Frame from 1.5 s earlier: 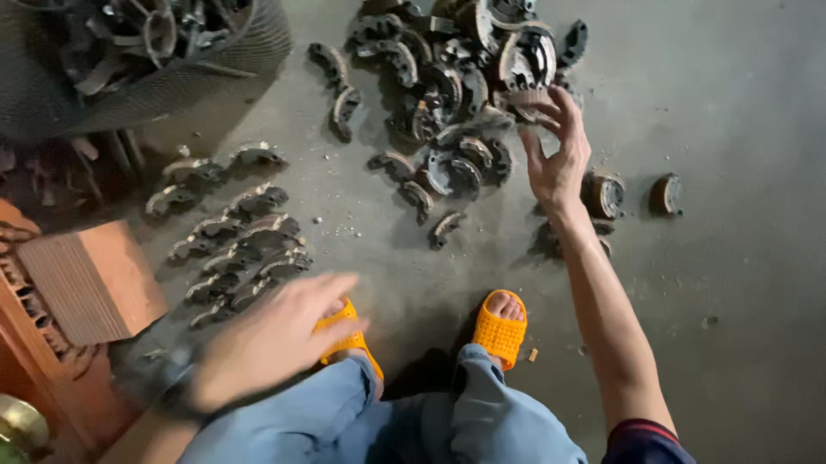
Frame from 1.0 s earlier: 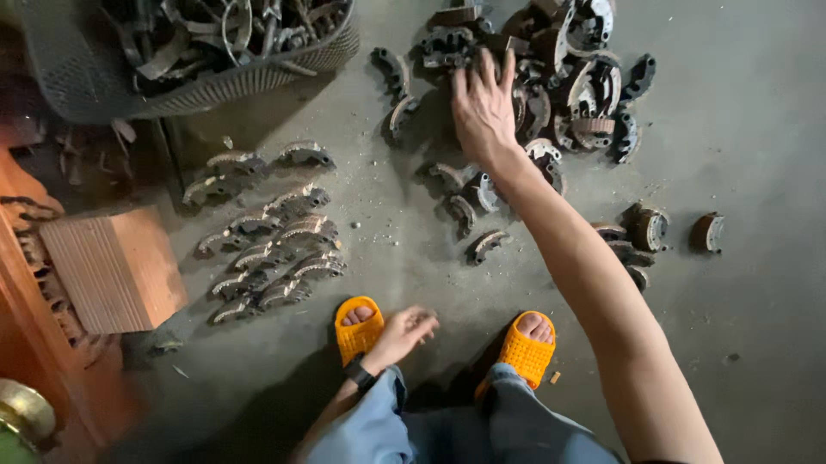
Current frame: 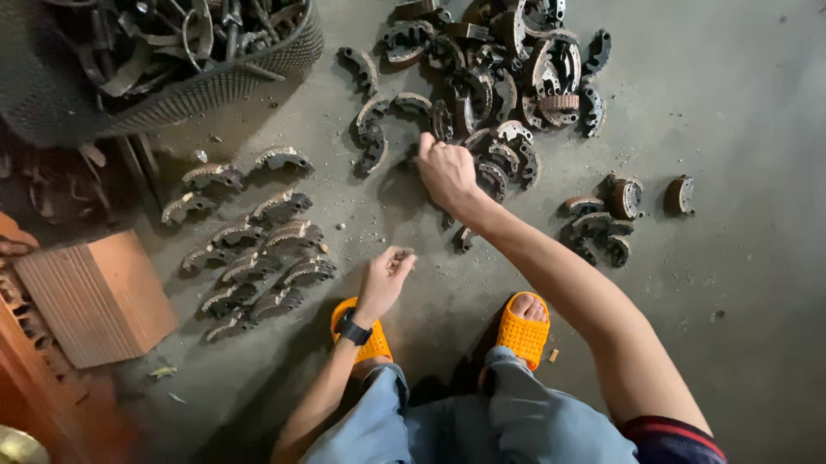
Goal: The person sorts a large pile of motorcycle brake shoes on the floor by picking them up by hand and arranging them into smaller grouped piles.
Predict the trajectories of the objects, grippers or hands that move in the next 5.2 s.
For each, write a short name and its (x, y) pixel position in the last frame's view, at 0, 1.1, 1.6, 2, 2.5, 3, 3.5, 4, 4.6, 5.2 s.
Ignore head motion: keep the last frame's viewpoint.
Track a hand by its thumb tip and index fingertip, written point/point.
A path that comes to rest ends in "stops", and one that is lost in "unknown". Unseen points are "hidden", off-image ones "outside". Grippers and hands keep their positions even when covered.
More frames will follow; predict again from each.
curved brake shoe with tan lining: hidden (403, 193) (390, 217) stops
brake shoe with orange lining: hidden hidden hidden hidden hidden (446, 66) (510, 194) (601, 226) (653, 229) (662, 212)
black brake shoe with orange lining: hidden hidden hidden hidden hidden hidden hidden (495, 209) (587, 268) (587, 268)
left hand: (411, 257)/(412, 255) (406, 230)/(408, 229) (439, 117)/(437, 68) (474, 112)/(452, 80) (402, 115)/(398, 110) (450, 83)/(444, 74) (434, 85)/(443, 62) (518, 218)/(517, 193) (460, 258)/(449, 248) (478, 143)/(482, 116)
right hand: (425, 160)/(434, 148) (446, 267)/(445, 256) (473, 302)/(471, 294) (477, 286)/(471, 276) (477, 111)/(489, 89) (487, 150)/(482, 141) (505, 192)/(504, 187) (588, 228)/(606, 215) (627, 247)/(654, 235) (572, 181)/(580, 177)

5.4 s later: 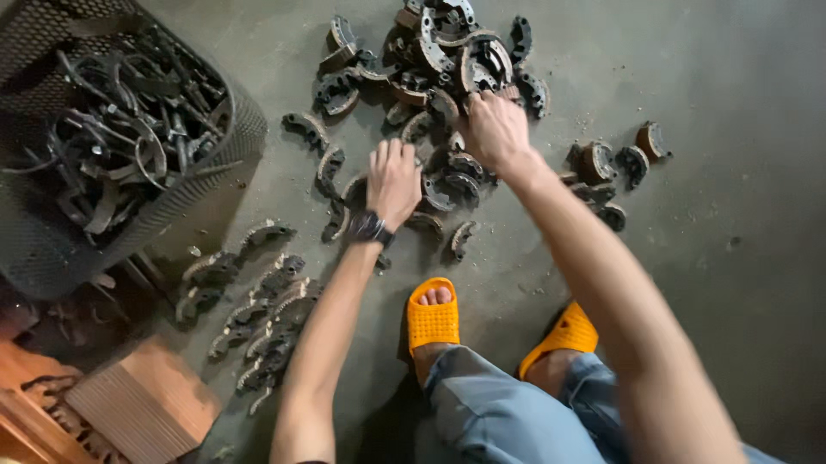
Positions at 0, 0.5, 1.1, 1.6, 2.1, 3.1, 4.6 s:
dark curved brake shoe: hidden hidden hidden hidden hidden (465, 150) (641, 161)
black curved brake shoe: hidden (341, 89) (341, 89) (341, 89) (341, 89) hidden (607, 183)
left hand: (417, 169)/(411, 155) (409, 107)/(417, 94) (399, 140)/(389, 132) (408, 127)/(397, 105) (427, 137)/(398, 156) (351, 80)/(340, 50) (613, 195)/(612, 165)
right hand: (458, 126)/(476, 120) (448, 183)/(444, 168) (483, 156)/(477, 150) (434, 181)/(421, 154) (445, 192)/(442, 184) (504, 126)/(452, 140) (648, 157)/(664, 146)

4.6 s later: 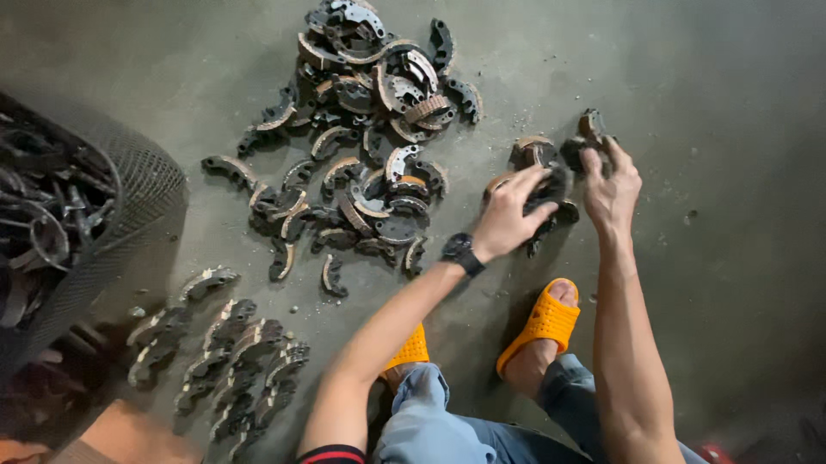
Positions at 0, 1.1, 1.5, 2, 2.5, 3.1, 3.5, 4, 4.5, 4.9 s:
brake shoe with ribbed lining: (426, 110) (465, 129) (372, 190) stops
brake shoe with orange lining: hidden hidden hidden hidden hidden hidden hidden hidden (473, 99) (500, 143)
brake shoe with orange lining: hidden hidden hidden hidden hidden hidden hidden hidden outside (385, 48)
left hand: (553, 201)/(549, 170) (300, 176)/(279, 159) (362, 113)/(368, 94) (308, 177)/(289, 159) (317, 176)/(308, 161) (335, 105)/(300, 64) (319, 125)/(303, 108) (343, 40)/(309, 25) (319, 45)/(324, 6) (373, 58)/(377, 58)
right hand: (589, 152)/(605, 138) (455, 145)/(469, 141) (420, 170)/(423, 153) (435, 151)/(443, 125) (389, 112)/(382, 67) (417, 74)/(420, 48) (358, 56)/(378, 17) (387, 85)/(377, 61) (492, 115)/(466, 88) (516, 149)/(494, 131)

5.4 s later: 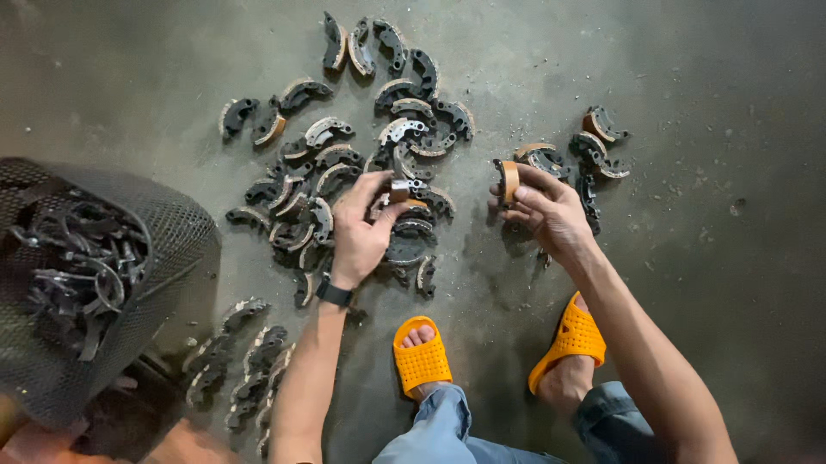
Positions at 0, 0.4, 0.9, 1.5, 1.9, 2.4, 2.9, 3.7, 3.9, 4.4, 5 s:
curved brake shoe with tan lining: (352, 300) (352, 300) (352, 300) (352, 300) (352, 300) (352, 300) (352, 300) (321, 300) (332, 270) (331, 310) (331, 310)
brake shoe with orange lining: (507, 182) (503, 196) (556, 201) hidden hidden hidden hidden hidden hidden hidden hidden
brake shoe with orange lining: (405, 192) (417, 220) (515, 201) hidden hidden hidden hidden hidden hidden hidden hidden
left hand: (409, 205)/(397, 176) (416, 220)/(412, 227) (534, 216)/(514, 197) (424, 289)/(427, 282) (392, 324)/(398, 320) (375, 342)/(380, 337) (278, 301)/(270, 294) (307, 308)/(318, 303) (334, 287)/(332, 276) (380, 334)/(385, 326) (378, 331)/(386, 330)
right hand: (515, 192)/(514, 167) (511, 205)/(510, 182) (561, 220)/(557, 194) (494, 165)/(478, 157) (368, 114)/(373, 107) (322, 139)/(306, 93) (330, 120)/(321, 86) (397, 209)/(388, 205) (384, 217)/(374, 214) (381, 222)/(377, 223) (425, 239)/(415, 237)

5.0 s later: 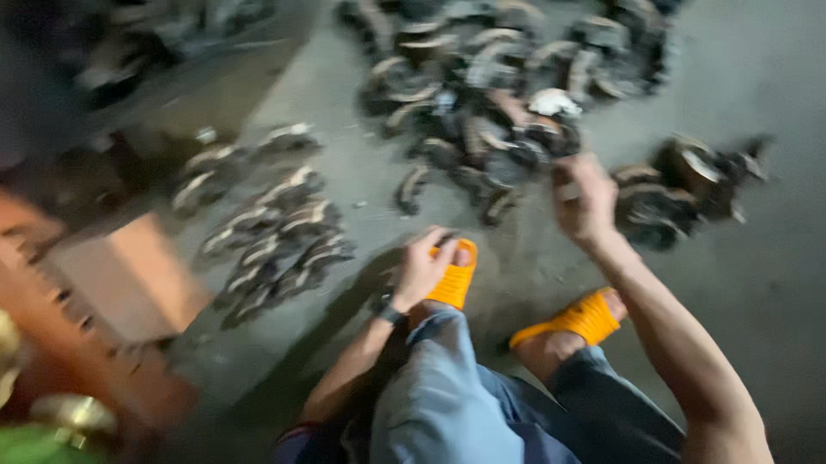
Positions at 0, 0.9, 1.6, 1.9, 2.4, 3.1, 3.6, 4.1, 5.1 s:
dark brake shoe with brown lining: (501, 206) (527, 220) (531, 213) (537, 216) (544, 222) (527, 237) (540, 246) (544, 273) (518, 254)
gray brake shoe with pale lining: hidden (627, 86) (627, 86) (627, 86) (643, 120) (532, 215) (524, 225) (516, 236) (518, 239)
left hand: (453, 237)/(458, 240) (450, 189)/(440, 174) (483, 214)/(483, 203) (476, 216)/(475, 207) (538, 228)/(541, 214) (514, 246)/(520, 223) (533, 236)/(542, 228) (486, 321)/(482, 315) (501, 249)/(506, 234)
right hand: (556, 174)/(552, 167) (528, 236)/(541, 214) (534, 217)/(548, 206) (620, 125)/(635, 106) (654, 131)/(651, 112) (529, 229)/(535, 202) (652, 265)/(665, 259) (515, 204)/(514, 179) (514, 262)/(531, 224)

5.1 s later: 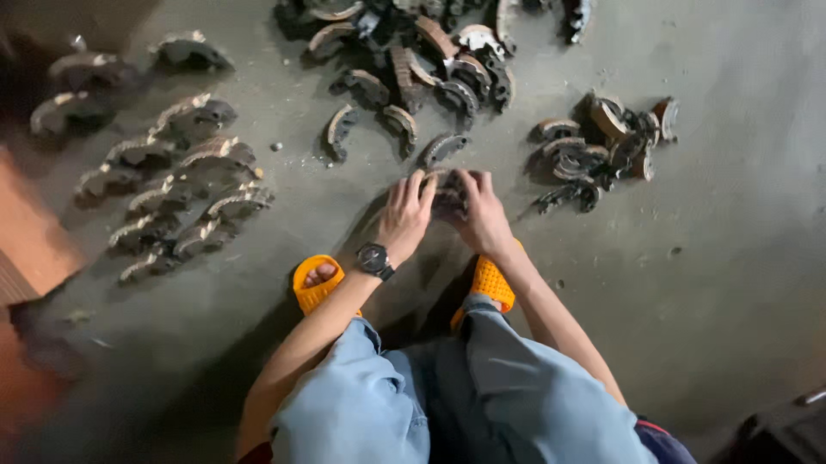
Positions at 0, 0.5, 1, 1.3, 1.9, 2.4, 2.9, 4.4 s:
curved brake shoe with tan lining: (339, 131) (339, 131) (339, 131) (339, 131) (432, 164) outside hidden hidden
dark brake shoe with brown lining: (447, 202) (384, 214) stops
gray brake shoe with pale lining: (445, 184) (372, 200) stops
dark gray brake shoe: (443, 147) (429, 153) (361, 179) stops
worn brown brake shoe: (400, 128) (400, 128) (400, 128) (403, 115) (444, 155) outside hidden hidden
gray curved brake shoe: hidden hidden hidden hidden hidden hidden outside (352, 167)
left hand: (428, 195)/(433, 177) (376, 229)/(358, 194) (377, 223)/(348, 188) (361, 175)/(327, 136) (433, 169)/(421, 158) (378, 238)/(383, 233) (364, 226)/(365, 223) (343, 228)/(344, 220)
right hand: (443, 212)/(458, 169) (445, 168)/(440, 139) (373, 182)/(369, 172) (400, 138)/(420, 114) (444, 132)/(432, 137) outside outside (402, 49)/(408, 44)

